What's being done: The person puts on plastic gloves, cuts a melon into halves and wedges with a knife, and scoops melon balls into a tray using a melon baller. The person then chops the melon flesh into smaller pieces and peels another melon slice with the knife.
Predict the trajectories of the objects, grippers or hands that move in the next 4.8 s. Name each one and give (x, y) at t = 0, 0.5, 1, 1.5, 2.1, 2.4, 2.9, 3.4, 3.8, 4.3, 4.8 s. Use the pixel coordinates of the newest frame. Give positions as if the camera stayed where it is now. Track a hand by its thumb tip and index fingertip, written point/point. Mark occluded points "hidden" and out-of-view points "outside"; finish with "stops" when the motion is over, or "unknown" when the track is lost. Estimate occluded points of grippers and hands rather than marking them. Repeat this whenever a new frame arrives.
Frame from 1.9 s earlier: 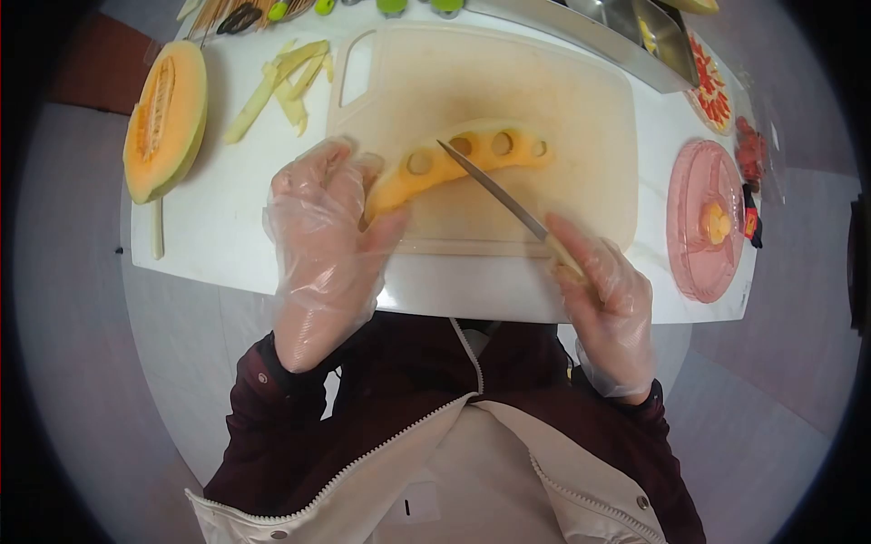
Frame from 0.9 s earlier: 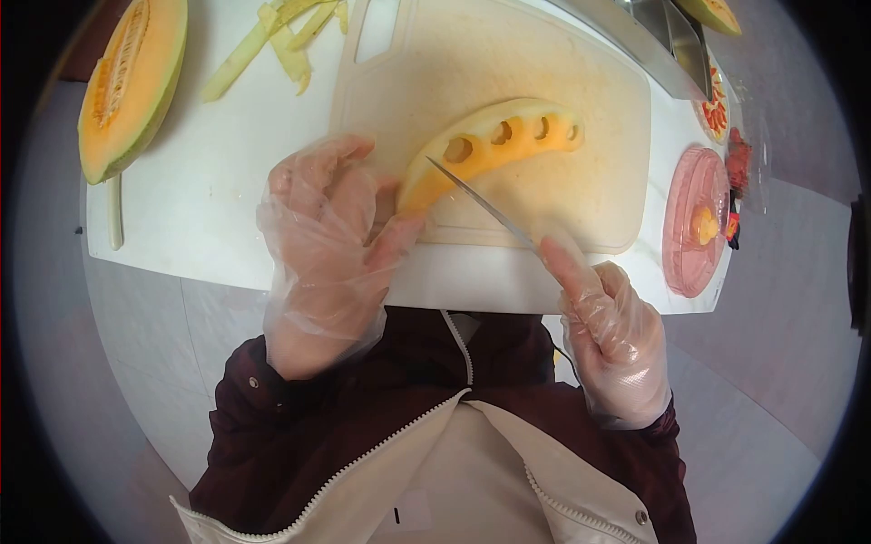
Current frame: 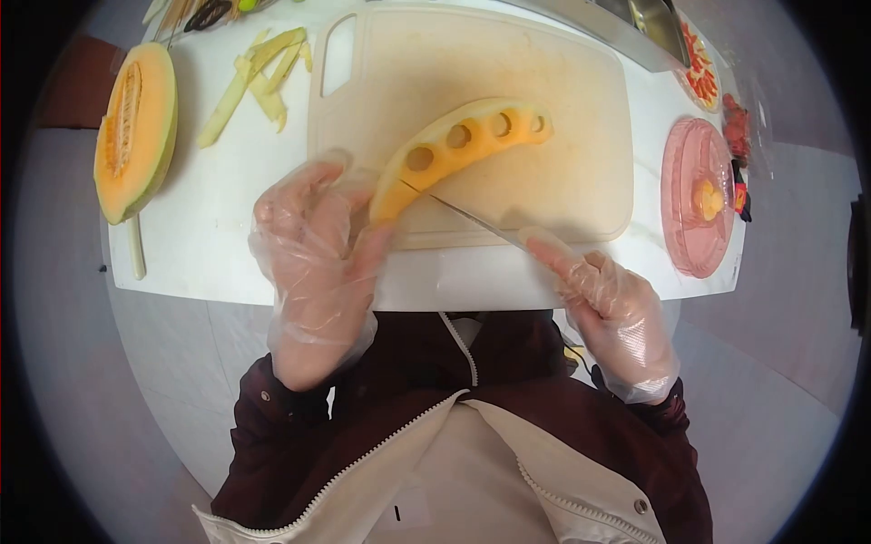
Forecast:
knife with pale handle: (497, 231) (525, 198) (506, 203) (475, 190) (565, 192) (546, 183) (514, 162) (593, 215) (575, 171) (556, 165) (636, 193)
peeled melon wedge: (452, 147) (453, 141) (457, 141) (459, 140) (477, 140) (476, 134) (472, 134) (484, 132) (489, 131) (484, 132) (456, 152)
square melon piece with hole: hidden hidden hidden hidden hidden hidden hidden hidden hidden (491, 123) (481, 103)
left hand: (381, 233)/(364, 193) (398, 205)/(381, 147) (402, 170)/(405, 143) (402, 171)/(405, 142) (449, 144)/(449, 108) (458, 134)/(454, 118) (451, 133)/(452, 114) (464, 133)/(488, 86) (480, 132)/(506, 92) (481, 122)/(507, 96) (524, 165)/(576, 101)
right hand: (570, 296)/(536, 242) (583, 281)/(563, 207) (583, 310)/(546, 219) (527, 287)/(503, 202) (605, 285)/(597, 211) (597, 280)/(579, 204) (552, 258)/(535, 171) (612, 297)/(617, 232) (605, 270)/(601, 192) (580, 258)/(578, 183) (634, 254)/(650, 206)

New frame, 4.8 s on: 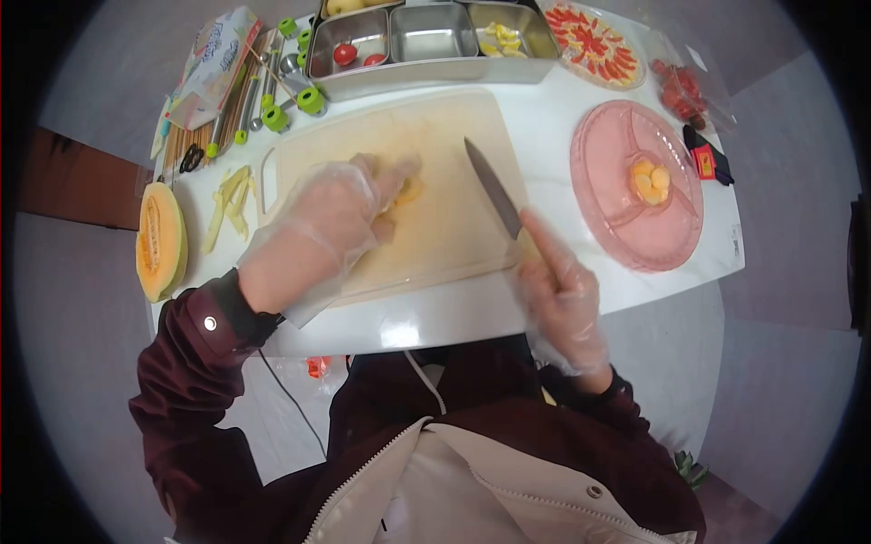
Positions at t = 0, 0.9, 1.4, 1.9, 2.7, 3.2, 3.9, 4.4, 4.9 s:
knife with pale handle: (506, 211) (515, 225) (512, 220) (512, 222) (511, 220) (496, 238) (371, 258) (491, 259) (462, 265)
peeled melon wedge: (346, 230) (315, 269) (315, 269) (315, 269) (315, 269) (304, 274) (315, 270) (395, 241) (394, 250)
rounded melon piece with hole: (407, 188) (389, 146) stops
square melon piece with hole: (368, 186) (357, 164) (347, 168) (337, 172) stops
square melon piece with hole: hidden hidden hidden hidden (321, 241) (320, 245) (322, 212) stops
left hand: (383, 226)/(407, 160) (366, 163)/(385, 127) (395, 188)/(420, 160) (320, 232)/(318, 169) (276, 216)/(267, 171) (314, 284)/(292, 254) (323, 291)/(312, 255) (401, 254)/(388, 228) (378, 264)/(370, 238)
right hand: (528, 270)/(527, 217) (539, 276)/(535, 222) (537, 270)/(535, 220) (537, 279)/(531, 223) (537, 281)/(529, 227) (524, 288)/(515, 236) (427, 286)/(390, 249) (527, 307)/(518, 254) (497, 309)/(478, 265)

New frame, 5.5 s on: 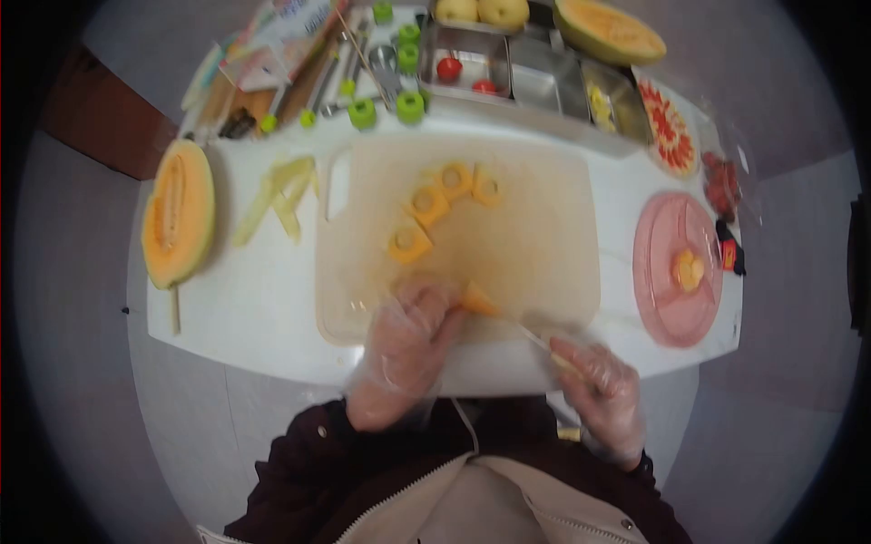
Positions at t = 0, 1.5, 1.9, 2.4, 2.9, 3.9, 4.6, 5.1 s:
knife with pale handle: (533, 339) (531, 335) (534, 336) (538, 335) (535, 335) (512, 322) (514, 323) (524, 330)
peeled melon wedge: (478, 301) (482, 302) (482, 300) (481, 298) (483, 300) (484, 303) (492, 311) (493, 312)
left hand: (456, 314)/(454, 297) (463, 310)/(460, 299) (459, 310)/(456, 305) (460, 309)/(456, 302) (463, 311)/(457, 303) (463, 315)/(461, 305) (474, 323)/(480, 301) (473, 320)/(475, 302)
right hand: (561, 374)/(555, 339) (570, 382)/(564, 345) (582, 391)/(565, 341) (587, 402)/(568, 339) (588, 393)/(563, 342) (556, 374)/(533, 326) (550, 365)/(533, 323) (558, 375)/(545, 333)

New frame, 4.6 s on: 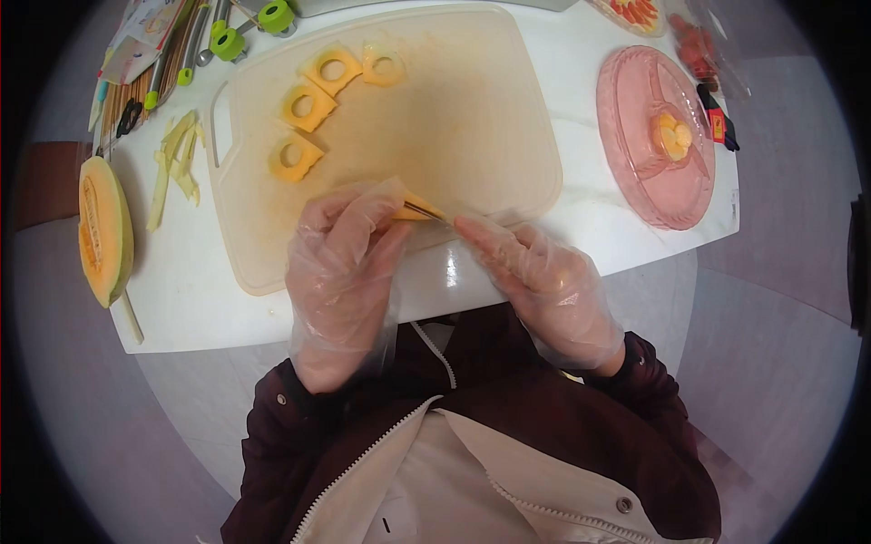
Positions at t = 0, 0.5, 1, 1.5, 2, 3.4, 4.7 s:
knife with pale handle: (442, 219) (460, 226) (494, 212) (464, 239) (457, 238) (458, 237) (460, 245)
peeled melon wedge: (415, 209) (418, 211) (415, 215) (403, 215) (402, 215) (410, 215) (350, 216)
left hand: (393, 230)/(386, 201) (392, 226)/(383, 204) (395, 232)/(385, 207) (376, 235)/(369, 220) (375, 226)/(372, 215) (386, 225)/(382, 214) (344, 229)/(344, 202)
right hand: (505, 267)/(464, 216) (520, 278)/(486, 226) (529, 267)/(512, 218) (528, 295)/(500, 242) (518, 295)/(491, 241) (524, 294)/(485, 243) (530, 293)/(499, 243)

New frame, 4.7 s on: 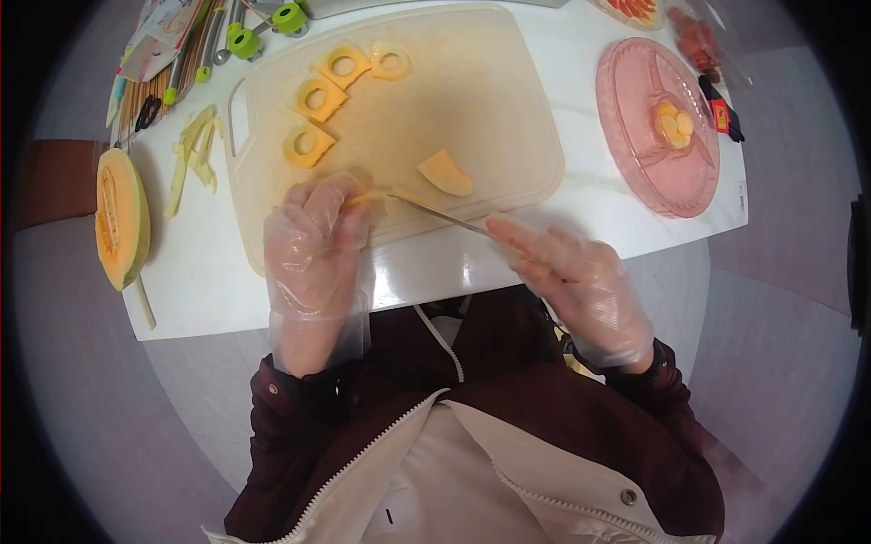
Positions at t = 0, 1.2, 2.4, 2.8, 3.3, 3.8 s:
knife with pale handle: (465, 226) hidden hidden (570, 145) (551, 141) (586, 182)
peeled melon wedge: (361, 200) (646, 135) (641, 148) stops
small thin melon slice: (406, 196) (406, 196) (406, 196) (406, 196) (413, 198) (663, 119)
left hand: (354, 212)/(354, 185) (655, 129)/(644, 112) (659, 124)/(637, 116) (459, 93)/(451, 58) (407, 213)/(425, 190) (675, 114)/(670, 96)
right hand: (535, 274)/(503, 223) (572, 217)/(581, 196) (584, 220)/(590, 202) (582, 211)/(586, 158) (575, 201)/(572, 157) (585, 210)/(594, 163)

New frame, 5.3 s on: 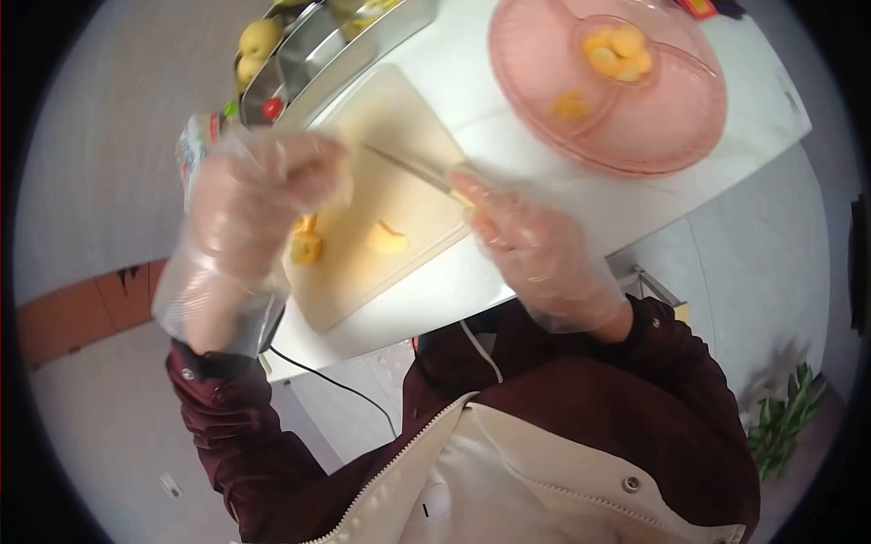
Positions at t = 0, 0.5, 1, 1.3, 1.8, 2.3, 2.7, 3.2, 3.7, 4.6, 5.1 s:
knife with pale handle: (435, 182) (434, 182) (431, 182) (427, 182) (453, 192) (462, 199) (451, 191) (437, 182) (425, 174) (425, 209) (398, 253)
square melon piece with hole: (308, 246) (308, 246) (308, 246) (308, 246) (308, 246) (308, 246) (308, 246) (308, 246) (308, 246) (319, 248) (357, 259)
thin melon slice: (388, 239) (391, 242) (388, 239) (381, 249) (542, 56) (557, 88) stops
left hand: (316, 157)/(325, 143) (373, 249)/(385, 221) (379, 259)/(387, 228) (364, 257)/(371, 232) (530, 66)/(515, 65) (539, 79)/(532, 66) (537, 95)/(546, 73) (521, 83)/(532, 55) (222, 251)/(220, 232) (303, 271)/(305, 259) (345, 284)/(329, 267)
right hand: (475, 234)/(457, 187) (483, 222)/(466, 183) (480, 223)/(464, 184) (477, 227)/(460, 182) (478, 231)/(468, 178) (487, 238)/(473, 182) (486, 235)/(474, 194) (486, 239)/(472, 191) (474, 218)/(448, 172) (468, 243)/(438, 200) (456, 287)/(397, 250)

